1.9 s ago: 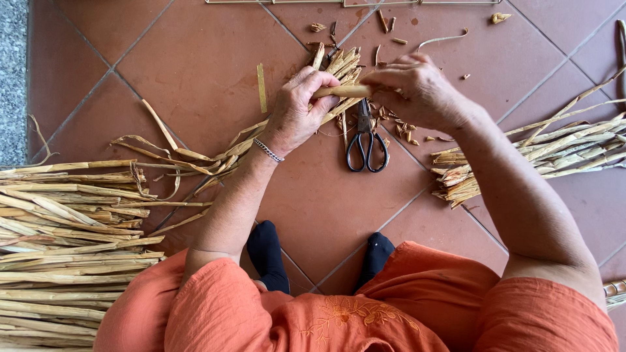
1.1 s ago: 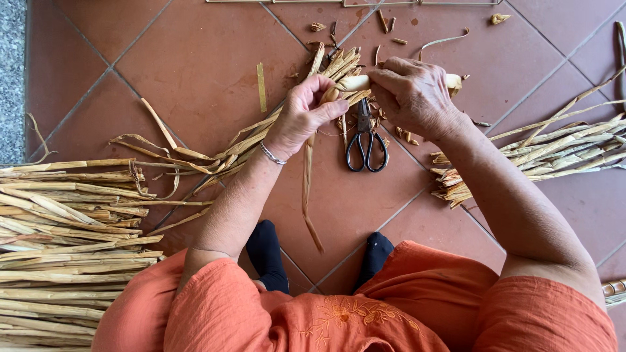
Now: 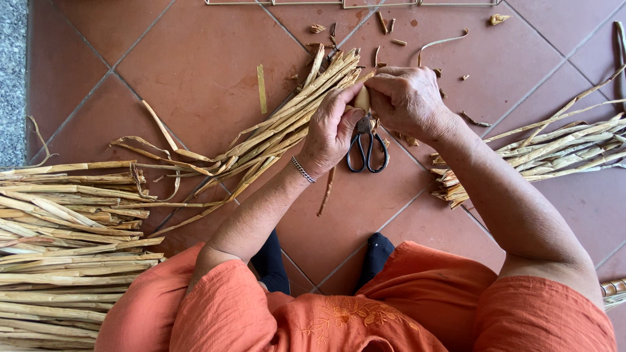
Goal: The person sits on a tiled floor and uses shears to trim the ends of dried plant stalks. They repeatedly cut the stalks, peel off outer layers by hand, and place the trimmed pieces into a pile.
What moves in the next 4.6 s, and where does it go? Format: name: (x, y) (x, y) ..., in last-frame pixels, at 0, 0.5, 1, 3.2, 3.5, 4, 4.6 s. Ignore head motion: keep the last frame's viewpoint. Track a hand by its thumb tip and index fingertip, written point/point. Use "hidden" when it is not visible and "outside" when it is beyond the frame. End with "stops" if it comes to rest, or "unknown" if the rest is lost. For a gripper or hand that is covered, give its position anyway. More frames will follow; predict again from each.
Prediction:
dried tan plant stalk: (361, 99) (360, 95) (349, 95) hidden (567, 77) stops
dried tan plant stalk: hidden hidden hidden (304, 123) (325, 122) (335, 102) (360, 114)
left hand: (362, 109)/(359, 83) (358, 100)/(359, 87) (335, 100)/(334, 88) (314, 126)/(311, 125) (332, 121)/(334, 117) (327, 105)/(328, 98) (342, 120)/(346, 128)
right hand: (374, 90)/(368, 88) (369, 86)/(372, 96) (355, 99)/(351, 87) (546, 102)/(554, 98) (417, 84)/(413, 69) (391, 106)/(390, 97) (386, 106)/(384, 105)

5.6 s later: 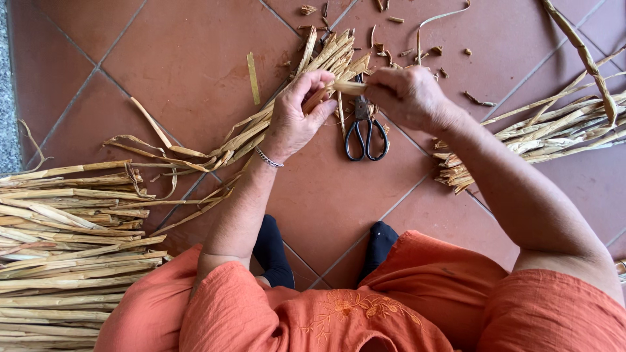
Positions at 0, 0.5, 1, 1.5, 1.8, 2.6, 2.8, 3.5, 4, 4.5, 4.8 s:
dried tan plant stalk: (347, 88) (352, 71) outside hidden hidden hidden hidden hidden hidden hidden hidden
wide dried golden plant stalk: hidden hidden hidden (286, 104) (284, 115) (304, 107) (319, 97) (329, 98) (333, 96) (344, 102) (346, 102)
left hand: (330, 99)/(327, 76) (305, 87)/(302, 70) (293, 102)/(293, 93) (288, 105)/(286, 98) (291, 117)/(286, 110) (311, 110)/(307, 103) (309, 102)/(302, 91) (317, 93)/(312, 91) (320, 96)/(313, 83) (332, 112)/(329, 112) (332, 104)/(327, 88)
right hand: (372, 89)/(372, 89) (423, 68)/(420, 66) outside (478, 137)/(485, 149) (472, 134)/(493, 146) (387, 82)/(380, 57) (385, 95)/(380, 75) (372, 104)/(377, 100) (366, 117)/(369, 108) (375, 105)/(374, 98) (370, 110)/(375, 106)

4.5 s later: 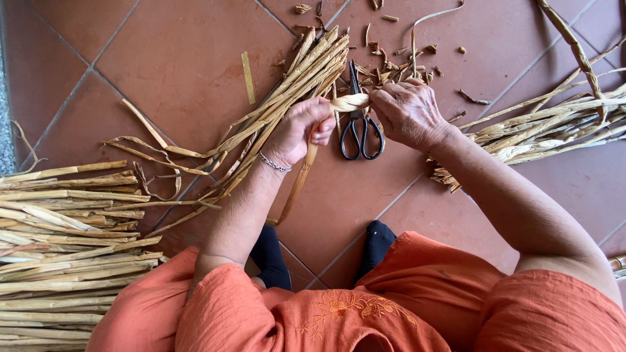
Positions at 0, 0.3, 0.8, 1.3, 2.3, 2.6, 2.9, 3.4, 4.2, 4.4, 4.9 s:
wide dried golden plant stalk: (344, 103) (346, 103) (345, 101) (350, 106) (359, 115) (354, 116) (351, 91) (344, 100) (348, 98) (345, 97) (363, 108)
left hand: (332, 113)/(329, 113) (332, 105)/(327, 89) (328, 104)/(329, 110) (335, 113)/(332, 106) (362, 124)/(357, 113) (355, 113)/(353, 108) (330, 118)/(326, 97) (324, 101)/(320, 87) (333, 108)/(331, 104) (327, 98)/(321, 86) (356, 124)/(354, 101)
right hand: (375, 106)/(374, 99) (370, 111)/(375, 107) (368, 110)/(370, 101) (366, 112)/(370, 104) (370, 118)/(376, 119) (366, 118)/(365, 115) (400, 81)/(398, 71) (369, 114)/(361, 92) (367, 105)/(368, 94) (367, 109)/(367, 100) (376, 101)/(370, 96)

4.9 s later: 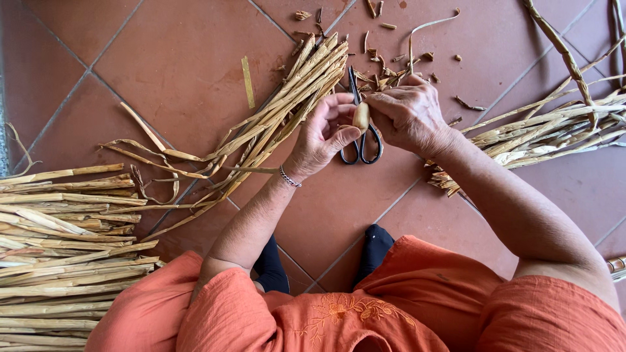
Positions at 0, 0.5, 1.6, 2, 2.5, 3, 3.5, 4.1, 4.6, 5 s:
wide dried golden plant stalk: (361, 115) (362, 118) (345, 102) (344, 97) (344, 98) (362, 111) (365, 116) (353, 111) (341, 109) (344, 102)
left hand: (354, 130)/(353, 108) (364, 127)/(359, 110) (331, 114)/(331, 97) (317, 98)/(315, 87) (333, 109)/(327, 100) (349, 122)/(350, 124) (366, 129)/(361, 100) (350, 113)/(350, 101) (329, 111)/(329, 96) (320, 104)/(322, 95)
right hand: (374, 108)/(368, 103) (373, 119)/(369, 114) (371, 104)/(366, 88) (378, 99)/(378, 99) (375, 103)/(371, 93) (378, 97)/(374, 96) (373, 101)/(369, 97) (370, 101)/(368, 101) (364, 112)/(353, 96) (369, 107)/(368, 99)

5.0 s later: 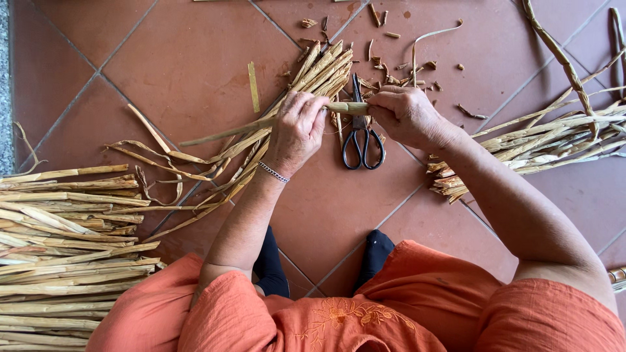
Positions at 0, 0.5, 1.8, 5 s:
wide dried golden plant stalk: (346, 108) (346, 104) (355, 125) (493, 156)
left hand: (323, 109)/(325, 101) (331, 107)/(329, 106) (354, 121)/(353, 116) (387, 183)/(390, 179)
right hand: (371, 112)/(370, 105) (365, 117)/(364, 105) (365, 125)/(365, 123) unknown

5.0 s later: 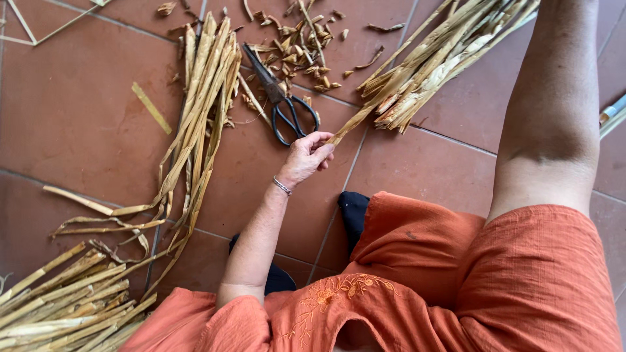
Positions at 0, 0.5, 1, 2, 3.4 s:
wide dried golden plant stalk: (416, 70) (454, 49) (444, 47) hidden hidden
slender dried pale plant stalk: hidden hidden hidden (190, 99) (193, 130)
left hand: (332, 146)/(334, 140) (387, 106)/(386, 93) (331, 94)/(327, 86) (181, 105)/(177, 105) (174, 135)/(165, 133)

